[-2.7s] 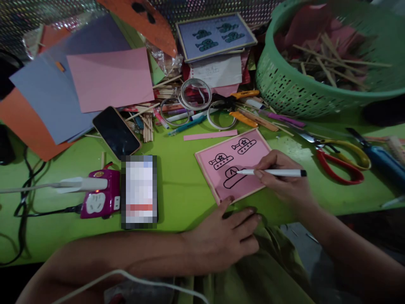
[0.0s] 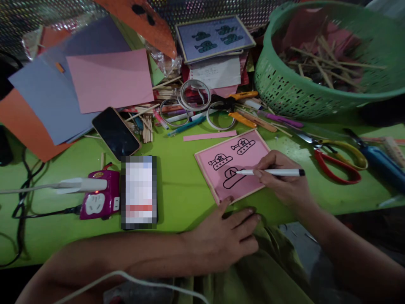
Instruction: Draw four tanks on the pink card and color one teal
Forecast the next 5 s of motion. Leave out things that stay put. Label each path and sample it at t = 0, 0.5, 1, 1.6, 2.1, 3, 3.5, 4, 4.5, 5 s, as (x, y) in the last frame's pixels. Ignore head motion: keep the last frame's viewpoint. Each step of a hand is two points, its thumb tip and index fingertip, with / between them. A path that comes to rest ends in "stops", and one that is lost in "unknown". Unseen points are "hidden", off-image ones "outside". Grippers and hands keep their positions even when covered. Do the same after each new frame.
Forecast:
white marker with black end: (270, 172) (264, 174) (264, 173) (268, 171) (268, 174) (262, 175) (271, 173) (274, 172) (301, 145) (267, 152)
right hand: (248, 170)/(261, 173) (243, 174)/(252, 175) (246, 174)/(253, 175) (250, 169)/(260, 172) (248, 173)/(258, 176) (244, 176)/(251, 176) (249, 170)/(262, 174) (253, 169)/(262, 172) (281, 143)/(289, 142) (251, 154)/(258, 153)

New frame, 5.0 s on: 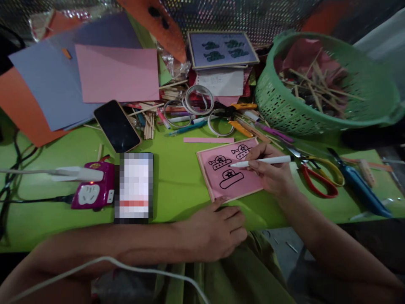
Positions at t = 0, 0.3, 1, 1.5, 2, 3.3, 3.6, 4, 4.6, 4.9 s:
white marker with black end: (260, 161) (256, 172) (254, 173) (254, 173) (253, 174) (255, 176) (254, 176) (254, 176) (248, 179) (249, 180)
right hand: (246, 161)/(252, 161) (236, 173)/(245, 174) (235, 173)/(243, 176) (234, 173)/(242, 176) (232, 174)/(241, 176) (234, 176)/(243, 179) (236, 176)/(242, 179) (236, 176)/(242, 179) (232, 179)/(237, 182) (232, 179)/(238, 181)

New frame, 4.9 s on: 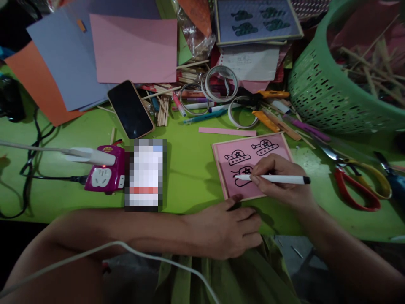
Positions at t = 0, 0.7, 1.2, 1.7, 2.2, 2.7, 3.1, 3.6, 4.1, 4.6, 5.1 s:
right hand: (250, 176)/(257, 179) (247, 172)/(253, 175) (247, 171)/(257, 172) (250, 175)/(258, 178) (246, 177)/(256, 179) (251, 175)/(259, 177) (248, 177)/(255, 180) (249, 172)/(257, 173) (245, 172)/(250, 173) (247, 172)/(255, 173) (243, 173)/(250, 174)

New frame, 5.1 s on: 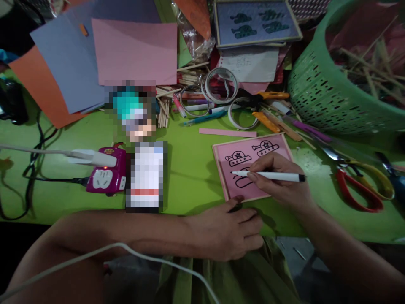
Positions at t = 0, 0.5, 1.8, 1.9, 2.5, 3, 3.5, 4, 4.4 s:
white marker with black end: (268, 175) (266, 176) (274, 176) (274, 176) (272, 176) (271, 176) (272, 177) (304, 174) (289, 187)
right hand: (244, 174)/(251, 176) (243, 174)/(251, 175) (250, 173)/(258, 176) (250, 174)/(257, 177) (250, 174)/(257, 177) (250, 174)/(257, 178) (250, 175)/(256, 179) (288, 170)/(287, 165) (263, 184)/(272, 185)

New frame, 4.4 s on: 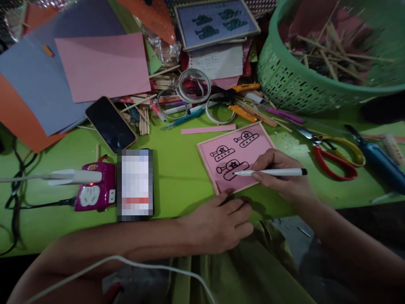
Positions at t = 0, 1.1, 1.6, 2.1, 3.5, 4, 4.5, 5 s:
white marker with black end: (270, 172) (267, 176) (270, 172) (269, 173) (274, 170) (280, 165) (279, 165) (306, 151)
left hand: (243, 235)/(242, 227) (244, 233)/(242, 226) (244, 233)/(243, 226) (244, 233)/(242, 226) (242, 233)/(242, 225) (242, 234)/(240, 225) (241, 234)/(239, 225) (238, 232)/(235, 222)
right hand: (247, 174)/(256, 174) (243, 177)/(252, 177) (248, 173)/(256, 173) (247, 173)/(255, 174) (248, 169)/(260, 171) (255, 162)/(267, 165) (253, 162)/(266, 166) (285, 144)/(292, 144)

